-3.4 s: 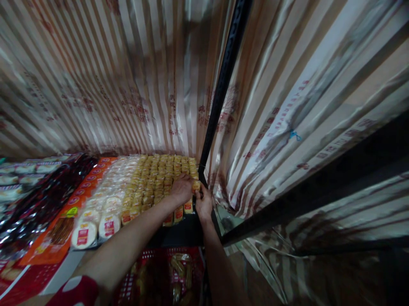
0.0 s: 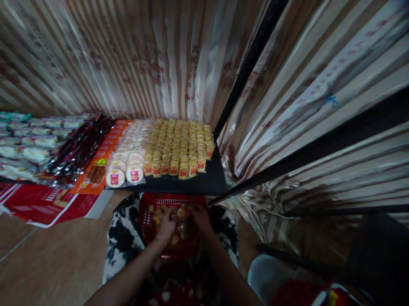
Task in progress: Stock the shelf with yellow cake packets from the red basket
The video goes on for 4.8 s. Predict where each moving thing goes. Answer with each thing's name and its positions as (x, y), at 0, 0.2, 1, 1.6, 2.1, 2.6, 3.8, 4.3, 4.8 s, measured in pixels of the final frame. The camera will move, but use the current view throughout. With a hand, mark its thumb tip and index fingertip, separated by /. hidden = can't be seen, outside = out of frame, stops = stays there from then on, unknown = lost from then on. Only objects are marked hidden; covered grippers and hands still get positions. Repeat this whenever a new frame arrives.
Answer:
yellow cake packet: (183, 212) (187, 204) (216, 168) (214, 156) (212, 156) stops
left hand: (174, 216)/(178, 207) (182, 208)/(181, 199) (214, 166)/(221, 157) (209, 151)/(216, 151) (209, 156)/(214, 157) (210, 157)/(213, 158) (175, 221)/(181, 220) (175, 224)/(181, 229) unknown
right hand: (190, 206)/(188, 204) (196, 205)/(195, 201) (217, 175)/(221, 167) (214, 159)/(216, 154) (214, 158)/(214, 153) (211, 158)/(214, 153) (178, 213)/(174, 214) unknown

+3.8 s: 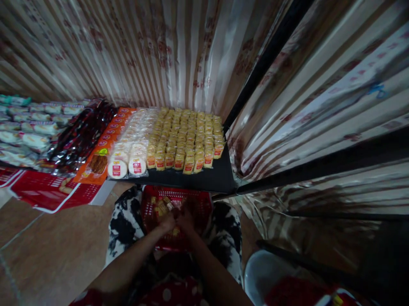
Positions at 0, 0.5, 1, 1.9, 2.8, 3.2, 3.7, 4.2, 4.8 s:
yellow cake packet: hidden hidden hidden (189, 197) (226, 155) (220, 156) (220, 154) (219, 155) (218, 157)

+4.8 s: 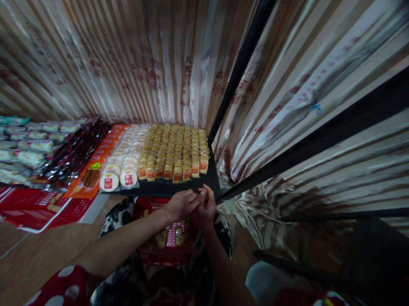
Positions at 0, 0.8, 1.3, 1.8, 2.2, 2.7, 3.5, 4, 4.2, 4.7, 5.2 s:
yellow cake packet: hidden hidden hidden hidden (172, 215) (192, 194) (207, 169) stops

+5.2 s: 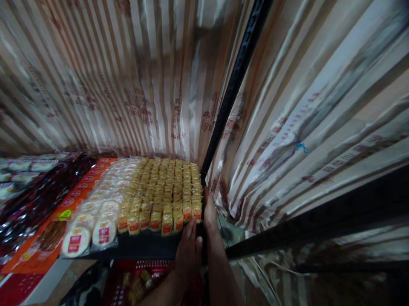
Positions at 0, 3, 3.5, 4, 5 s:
yellow cake packet: hidden hidden (153, 289) (169, 278) (204, 162)

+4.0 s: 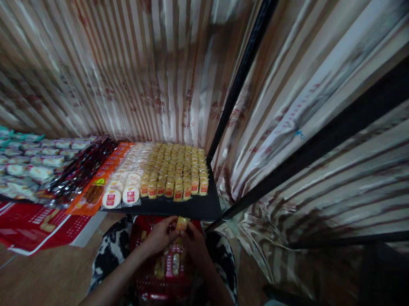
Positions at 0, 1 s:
yellow cake packet: (181, 225) (212, 146)
left hand: (177, 232)/(180, 221) (211, 146)/(211, 143)
right hand: (180, 230)/(179, 221) (217, 163)/(215, 162)

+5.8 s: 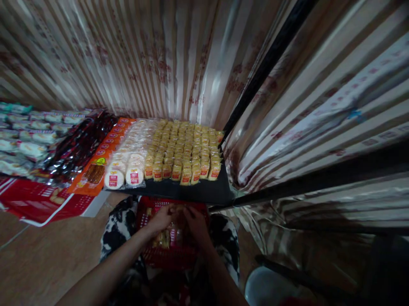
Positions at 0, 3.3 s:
left hand: (178, 214)/(181, 213) (227, 138)/(229, 138)

